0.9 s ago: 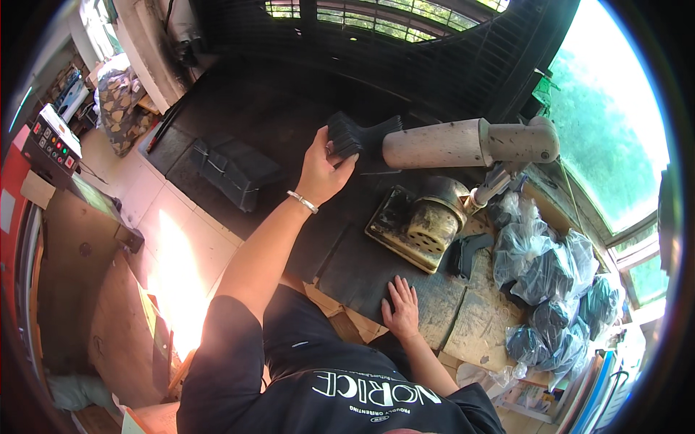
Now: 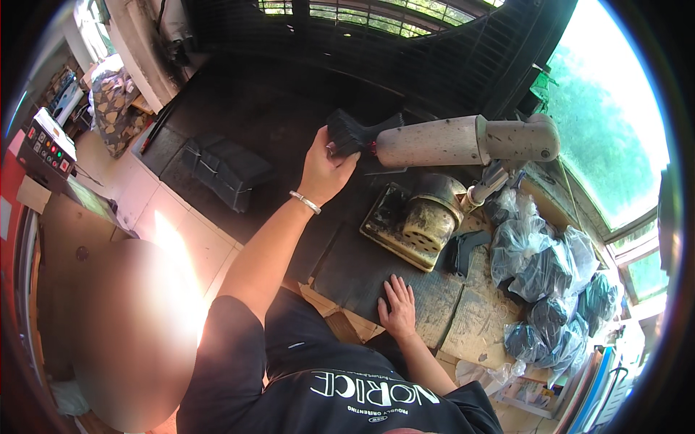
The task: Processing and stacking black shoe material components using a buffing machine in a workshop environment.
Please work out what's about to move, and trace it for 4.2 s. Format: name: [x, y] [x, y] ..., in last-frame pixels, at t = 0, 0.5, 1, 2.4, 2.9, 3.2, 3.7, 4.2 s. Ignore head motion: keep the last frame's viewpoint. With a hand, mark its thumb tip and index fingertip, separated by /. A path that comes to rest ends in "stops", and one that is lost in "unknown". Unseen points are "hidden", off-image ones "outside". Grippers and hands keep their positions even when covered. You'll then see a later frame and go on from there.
stack of curved black shoe pieces: [359, 135] [340, 145] [347, 142] [338, 150] [355, 148] [362, 143] [345, 152] [347, 164]
left hand: [357, 155]/[346, 130] [333, 164]/[322, 140] [344, 163]/[334, 137] [333, 171]/[322, 147] [360, 168]/[350, 142] [370, 164]/[360, 140] [343, 171]/[333, 146] [337, 178]/[330, 151]

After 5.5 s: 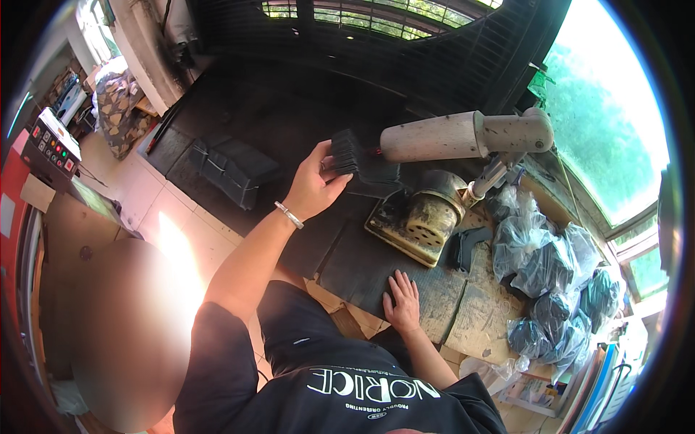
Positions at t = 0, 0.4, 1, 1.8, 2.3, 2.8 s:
stack of curved black shoe pieces: [361, 162] [351, 167] [369, 154] [375, 259] [370, 263] [370, 253]
left hand: [350, 176]/[345, 150] [338, 181]/[332, 156] [362, 166]/[355, 139] [362, 269]/[366, 244] [362, 284]/[366, 272] [356, 268]/[361, 258]

